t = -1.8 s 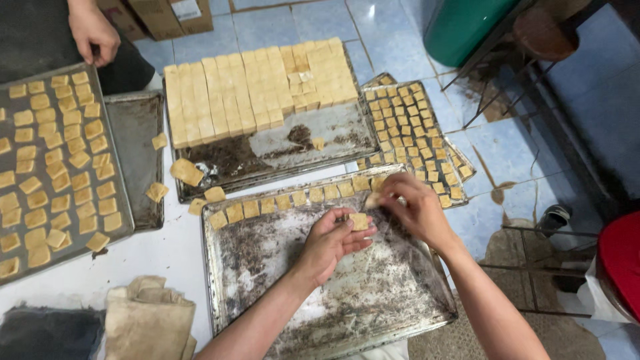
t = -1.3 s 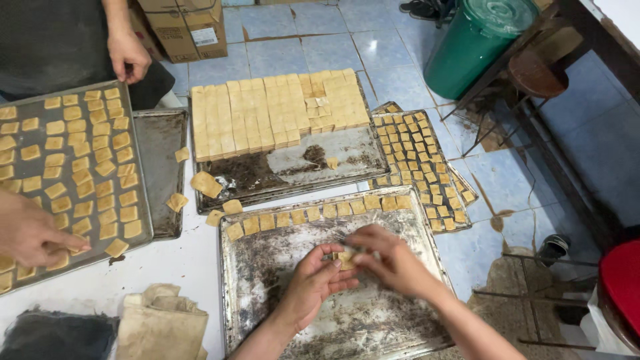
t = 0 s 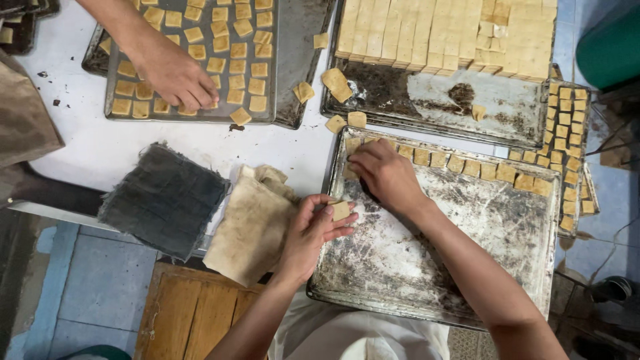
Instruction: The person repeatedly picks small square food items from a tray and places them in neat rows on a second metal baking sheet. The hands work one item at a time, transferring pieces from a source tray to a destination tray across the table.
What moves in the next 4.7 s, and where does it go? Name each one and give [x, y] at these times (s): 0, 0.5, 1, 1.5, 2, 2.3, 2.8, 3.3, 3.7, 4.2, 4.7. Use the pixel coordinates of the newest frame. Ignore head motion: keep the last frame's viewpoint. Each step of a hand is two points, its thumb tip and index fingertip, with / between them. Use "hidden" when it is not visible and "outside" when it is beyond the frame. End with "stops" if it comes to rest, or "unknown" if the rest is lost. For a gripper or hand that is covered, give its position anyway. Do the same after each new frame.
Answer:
square dough piece: [340, 210] [349, 174] [367, 178] [378, 167] stops
square dough piece: hidden [370, 178] [388, 182] [396, 170] stops
square dough piece: hidden hidden hidden hidden hidden hidden hidden [401, 193] [404, 173] stops
square dough piece: hidden hidden hidden hidden hidden [453, 76] [412, 196] [374, 196] [391, 202] [408, 212] [418, 206]
left hand: [329, 207]/[334, 203] [344, 190]/[347, 175] [348, 180]/[363, 171] [360, 188]/[358, 171] [363, 187]/[358, 175] [377, 190]/[371, 176] [397, 202]/[403, 185] [363, 197]/[367, 192] [375, 202]/[377, 202] [389, 203]/[396, 206] [404, 210]/[404, 203]
right hand: [353, 168]/[353, 160] [370, 175]/[371, 173] [386, 197]/[389, 183] [440, 144]/[451, 129] [438, 76]/[449, 87] [449, 74]/[462, 83] [405, 204]/[401, 187] [408, 198]/[405, 198] [421, 182]/[423, 176] [419, 225]/[415, 214] [440, 190]/[441, 186]

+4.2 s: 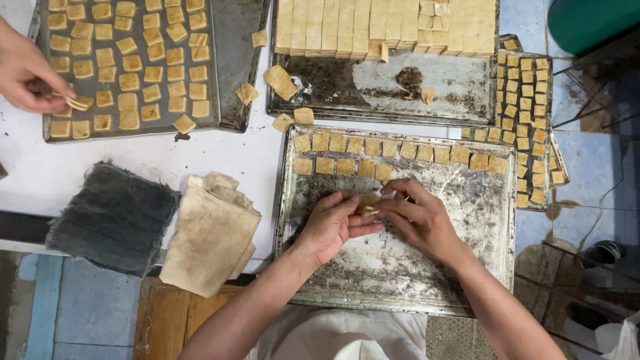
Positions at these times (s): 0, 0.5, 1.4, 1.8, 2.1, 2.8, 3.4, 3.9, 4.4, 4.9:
square dough piece: [366, 207] [369, 199] [417, 176] [411, 171] stops
square dough piece: hidden hidden hidden hidden hidden hidden hidden [430, 138] [448, 203] [447, 215]
left hand: [353, 196]/[362, 199] [368, 203]/[369, 195] [432, 208]/[429, 212] [447, 220]/[440, 221] [410, 158]/[410, 142] [369, 38]/[375, 33] [376, 37]/[371, 32] [427, 148]/[422, 142] [445, 207]/[443, 207] [443, 207]/[441, 210]
right hand: [383, 217]/[378, 207] [406, 177]/[406, 172] [453, 183]/[453, 175] [465, 191]/[468, 175] [465, 206]/[469, 186] [454, 225]/[457, 206] [455, 232]/[455, 211] [467, 214]/[480, 182] [458, 221]/[463, 202] [482, 210]/[481, 206]

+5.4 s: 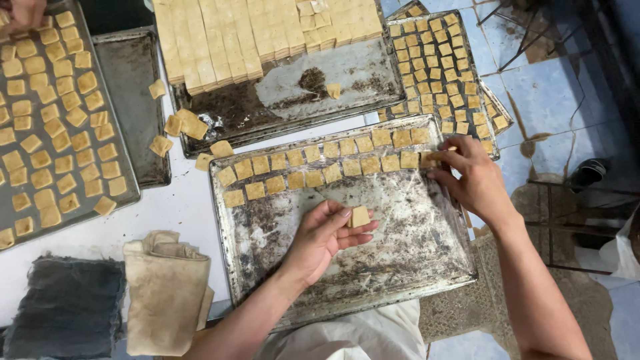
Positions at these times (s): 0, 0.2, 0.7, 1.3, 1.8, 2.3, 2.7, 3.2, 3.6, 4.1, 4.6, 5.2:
square dough piece: hidden hidden [307, 240] [229, 223] stops
square dough piece: [359, 216] [352, 220] [293, 237] [228, 252] [258, 209] [267, 210] stops
square dough piece: hidden hidden hidden hidden hidden hidden hidden hidden [297, 147] [293, 234] [278, 248] [292, 239]
left hand: [346, 208]/[349, 214] [335, 215]/[340, 220] [275, 234]/[288, 233] [222, 257]/[227, 251] [235, 256]/[248, 252] [248, 252]/[257, 242] [273, 134]/[256, 116] [261, 64]/[253, 61] [291, 146]/[292, 148] [283, 235]/[290, 234] [267, 243]/[278, 242] [286, 241]/[291, 237]
right hand: [434, 170]/[433, 155] [410, 176]/[410, 159] [309, 246]/[304, 236] [239, 210]/[240, 203] [258, 211]/[259, 206] [291, 215]/[289, 202] [303, 240]/[303, 224] [328, 243]/[329, 230] [343, 222]/[342, 196] [301, 241]/[296, 227] [286, 251]/[273, 241] [309, 205]/[306, 194]

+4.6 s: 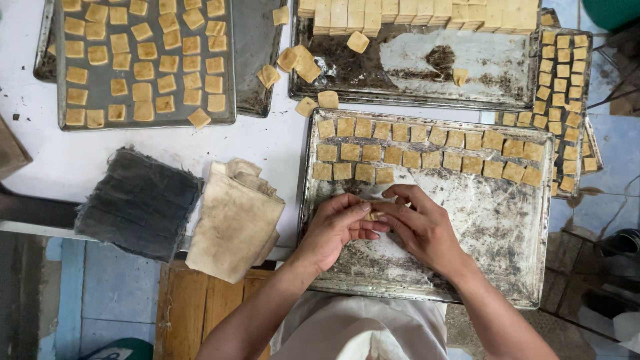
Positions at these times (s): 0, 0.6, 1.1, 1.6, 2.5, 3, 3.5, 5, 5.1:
square dough piece: hidden [405, 181] [418, 177] stops
square dough piece: hidden hidden hidden hidden [465, 187] [495, 184] stops
square dough piece: hidden hidden hidden hidden hidden [493, 191] [516, 187] stops
square dough piece: [375, 214] [386, 208] [415, 213] [417, 224] [438, 213] [469, 220] [511, 195] [528, 188] [528, 188]
left hand: [364, 205]/[371, 208] [380, 210]/[381, 207] [397, 210]/[405, 208] [400, 217]/[405, 217] [420, 212]/[421, 215] [446, 218]/[448, 220] [485, 232]/[479, 235] [387, 24]/[392, 18] [424, 79]/[425, 71]
right hand: [383, 220]/[376, 205] [414, 183]/[414, 171] [417, 224]/[411, 203] [422, 230]/[412, 212] [465, 183]/[473, 177] [478, 206]/[480, 186] [503, 199]/[504, 188] [510, 234]/[516, 212] [504, 227]/[515, 205]

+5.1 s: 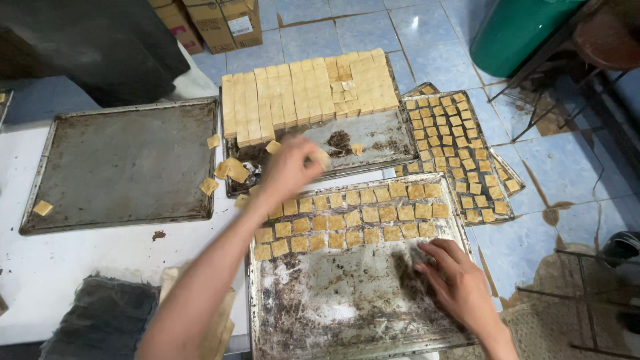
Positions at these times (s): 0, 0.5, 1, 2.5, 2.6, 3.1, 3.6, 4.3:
square dough piece: hidden hidden [393, 288] [448, 225] stops
square dough piece: hidden hidden hidden [449, 246] [448, 245] [427, 252] stops
square dough piece: hidden hidden hidden [464, 266] [464, 266] [468, 267] [439, 244] [439, 244]
square dough piece: [318, 158] [374, 274] [375, 281] [380, 295] [384, 298] [379, 303] [374, 287] [288, 290]
left hand: [318, 166]/[318, 161] [374, 274]/[376, 269] [377, 282]/[380, 278] [375, 290]/[379, 287] [378, 293]/[384, 290] [372, 299]/[379, 296] [365, 291]/[371, 278] [296, 298]/[299, 284]
right hand: [421, 268]/[421, 245] [388, 281]/[386, 270] [395, 292]/[394, 282] [457, 257]/[458, 240] [448, 248]/[449, 235] [471, 275]/[466, 257] [394, 289]/[389, 265] [301, 303]/[294, 292]

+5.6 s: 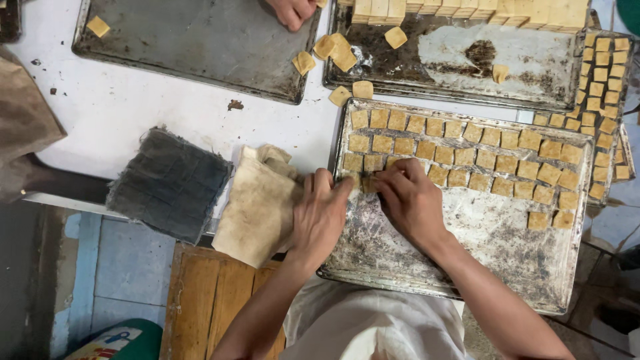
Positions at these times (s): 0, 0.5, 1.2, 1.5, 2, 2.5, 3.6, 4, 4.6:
square dough piece: [350, 181] [371, 190] [375, 184] stops
square dough piece: [369, 184] [391, 193] [393, 188] stops
square dough piece: hidden hidden hidden hidden hidden [402, 238] [408, 198] stops
small stack of dough squares: hidden hidden hidden hidden [432, 198] [380, 216] [395, 228] [405, 226] [413, 236]
left hand: [342, 193]/[350, 180] [365, 201]/[367, 186] [395, 12]/outside [391, 4]/outside [436, 206]/[441, 185] [376, 213]/[382, 207] [382, 216]/[394, 211] [399, 226]/[405, 215] [403, 228]/[411, 221]
right hand: [377, 184]/[380, 175] [396, 210]/[395, 193] [445, 247]/[448, 229] [452, 246]/[457, 227] [446, 218]/[453, 191] [413, 242]/[412, 233] [420, 233]/[423, 213] [421, 235]/[421, 220] [431, 265]/[430, 254]

